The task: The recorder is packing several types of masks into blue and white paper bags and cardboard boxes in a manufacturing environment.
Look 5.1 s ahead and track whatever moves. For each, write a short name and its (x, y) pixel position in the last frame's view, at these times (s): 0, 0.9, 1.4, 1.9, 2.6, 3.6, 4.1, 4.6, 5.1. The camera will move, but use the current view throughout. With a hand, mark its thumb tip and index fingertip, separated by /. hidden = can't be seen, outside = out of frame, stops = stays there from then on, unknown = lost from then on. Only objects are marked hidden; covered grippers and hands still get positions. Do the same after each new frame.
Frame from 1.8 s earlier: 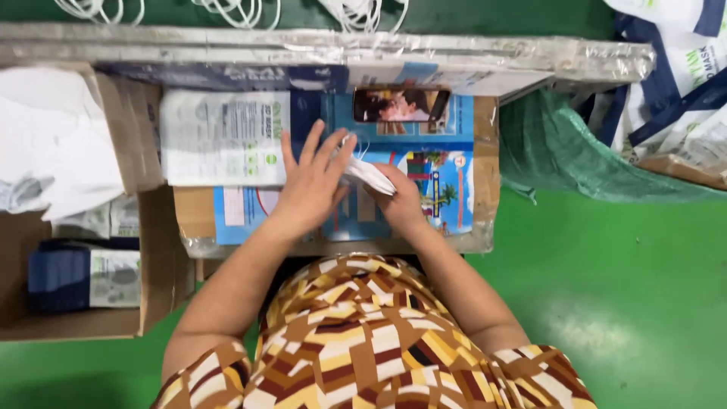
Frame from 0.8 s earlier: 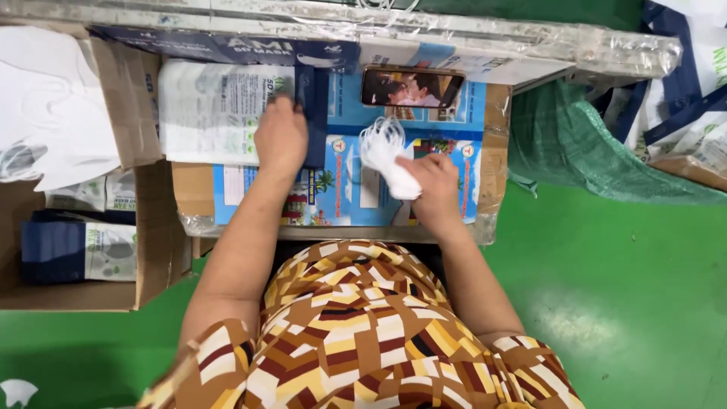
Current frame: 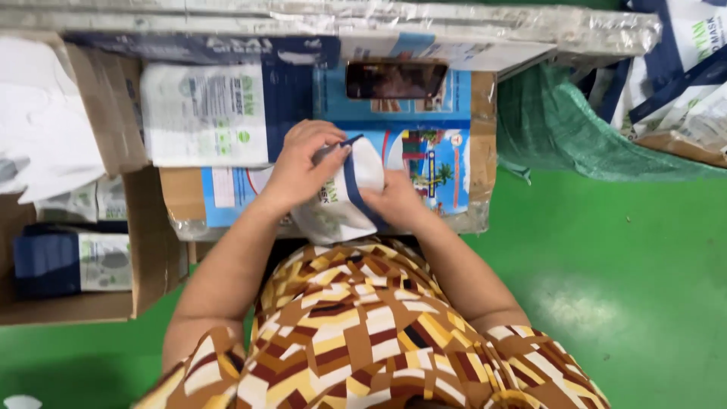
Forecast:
blue and white mask bag: (335, 199) (360, 193) (536, 74) outside hidden hidden hidden hidden hidden
stack of white masks: outside outside outside (361, 89) (367, 183) (363, 172) (423, 156) (372, 176) (348, 152)
blue and white mask bag: (225, 114) (225, 114) (225, 114) (225, 114) (225, 114) (225, 114) (228, 129) (232, 128) (300, 129)
left hand: (342, 154)/(338, 143) (371, 168)/(367, 159) (391, 56)/(384, 19) unknown
right hand: (359, 193)/(355, 178) (378, 172)/(376, 155) (535, 138)/(536, 128) (494, 153)/(490, 136) (364, 186)/(372, 152) (356, 191)/(358, 157) (420, 188)/(418, 166) (381, 194)/(377, 167) (331, 155)/(329, 158)

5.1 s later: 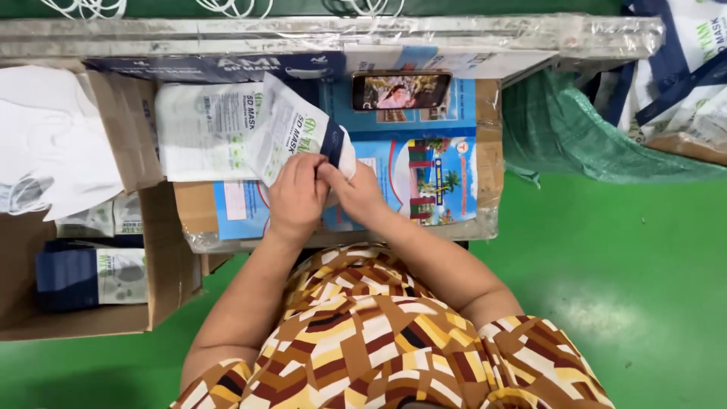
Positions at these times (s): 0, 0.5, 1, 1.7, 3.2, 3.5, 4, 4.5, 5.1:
stack of white masks: (346, 157) (350, 156) (336, 189) (361, 179) hidden hidden hidden hidden hidden
blue and white mask bag: (295, 134) (296, 144) (304, 141) (330, 215) outside hidden hidden hidden hidden
stack of white masks: (369, 7) hidden hidden hidden outside (435, 109) (358, 186) (354, 173) (401, 179)
left hand: (324, 168)/(319, 159) (323, 160)/(315, 152) (345, 182)/(330, 169) (340, 167)/(329, 147) outside (386, 140)/(396, 121) (343, 186)/(353, 130) (344, 195)/(347, 133) (282, 139)/(276, 116)
right hand: (329, 160)/(327, 163) (332, 163)/(327, 164) (344, 199)/(352, 174) (353, 201)/(349, 190) (465, 174)/(458, 163) (450, 149)/(463, 115) (355, 189)/(364, 154) (352, 200)/(365, 152) (426, 174)/(418, 163)

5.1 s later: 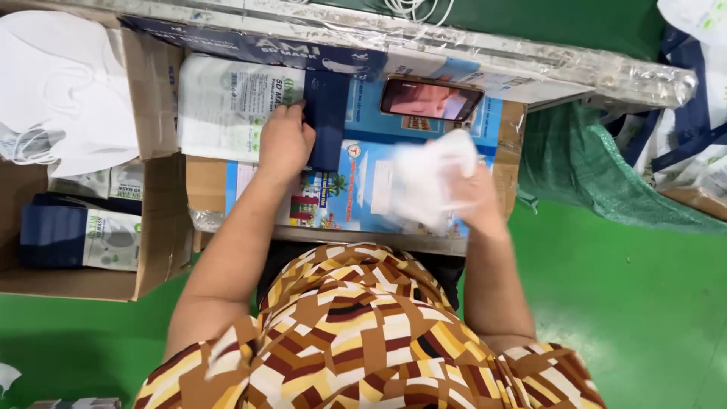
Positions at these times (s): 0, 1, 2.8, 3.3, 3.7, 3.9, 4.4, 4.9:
stack of white masks: (429, 180) (388, 155) hidden hidden hidden hidden hidden hidden
blue and white mask bag: (259, 114) (327, 138) hidden hidden hidden hidden hidden hidden
stack of white masks: (418, 9) (418, 9) hidden (388, 177) (389, 200) (479, 278) (404, 163) (363, 207)
left hand: (308, 125)/(305, 102) (358, 167)/(349, 165) unknown
right hand: (448, 179)/(440, 167) (385, 156)/(391, 147) (499, 165)/(502, 147) (378, 201)/(395, 157) (390, 192)/(386, 174) (492, 238)/(469, 227) (410, 188)/(416, 160) (378, 202)/(379, 174)

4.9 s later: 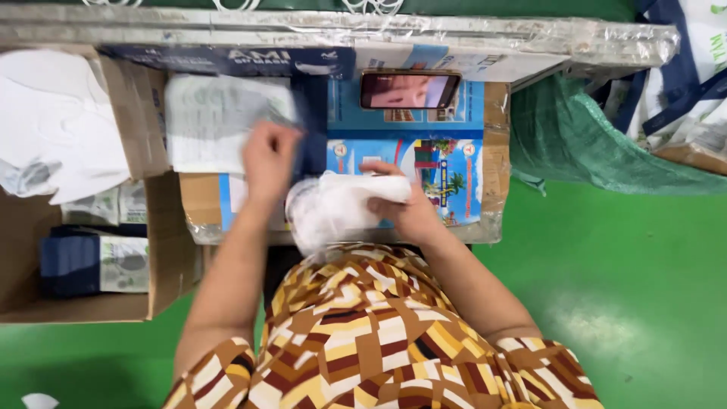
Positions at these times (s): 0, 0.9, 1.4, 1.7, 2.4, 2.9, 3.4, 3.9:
stack of white masks: (344, 207) (353, 177) hidden hidden hidden hidden hidden hidden
blue and white mask bag: (244, 125) (326, 203) (345, 207) (352, 204) hidden hidden hidden hidden
stack of white masks: (370, 6) hidden hidden hidden hidden (363, 182) (393, 201) (387, 166)
left hand: (294, 127)/(288, 131) (340, 161)/(335, 161) (344, 184)/(343, 175) (348, 186)/(344, 178) unknown
right hand: (366, 200)/(364, 172) (361, 204)/(355, 196) (364, 193)/(365, 165) (367, 195)/(367, 189) (455, 167)/(467, 142) (372, 200)/(387, 157) (399, 204)/(396, 189) (405, 184)/(401, 163)

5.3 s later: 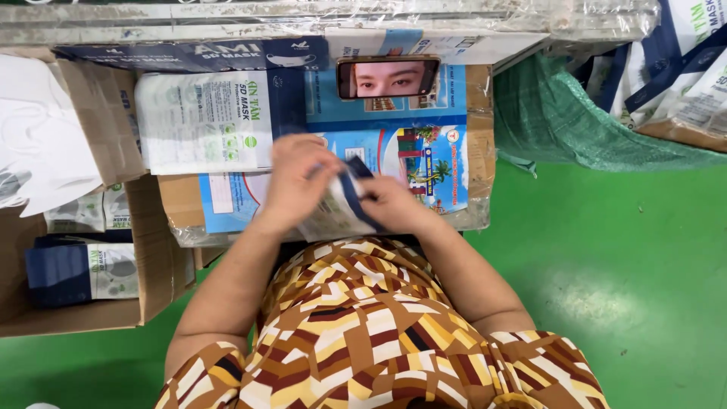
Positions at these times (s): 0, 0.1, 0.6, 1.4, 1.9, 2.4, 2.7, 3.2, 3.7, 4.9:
blue and white mask bag: (332, 207) (335, 201) (331, 200) (336, 207) (509, 71) outside hidden hidden hidden hidden
stack of white masks: outside outside outside outside outside (310, 108) (355, 155) (361, 183) (405, 145) (333, 183)
blue and white mask bag: (220, 120) (220, 120) (220, 120) (220, 120) (220, 120) (220, 120) (220, 120) (220, 120) (222, 127) (275, 116)
left hand: (340, 167)/(336, 165) (344, 167)/(342, 164) (334, 171)/(333, 164) (339, 189)/(335, 181) (324, 88)/(310, 52) unknown
right hand: (355, 200)/(349, 190) (351, 200)/(350, 193) (349, 206)/(358, 192) (356, 197)/(355, 170) (503, 132)/(500, 128) (466, 139)/(469, 123) (376, 170)/(382, 141) (351, 195)/(348, 173) (400, 165)/(402, 141) (344, 181)/(346, 158)

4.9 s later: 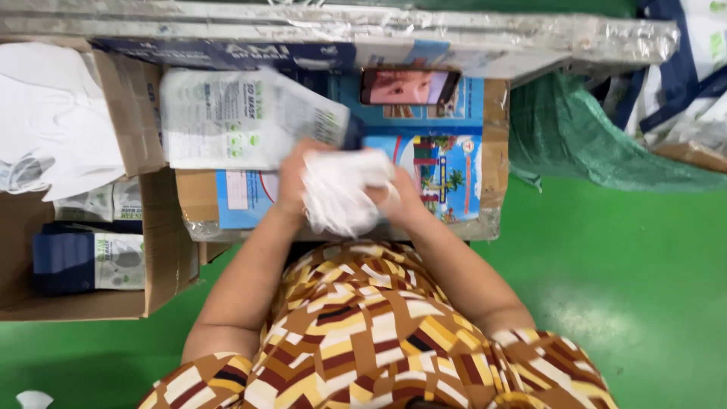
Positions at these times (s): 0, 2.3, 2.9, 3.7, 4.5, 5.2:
stack of white masks: hidden hidden (368, 184) (395, 172) (342, 186) (362, 178)
blue and white mask bag: (222, 119) (222, 119) (222, 119) (248, 126) (295, 137) (339, 207)
right hand: (357, 187)/(360, 164) (448, 168)/(451, 146) (362, 202)/(373, 160) (404, 193)/(406, 167) (356, 195)/(359, 175) (364, 209)/(360, 198)

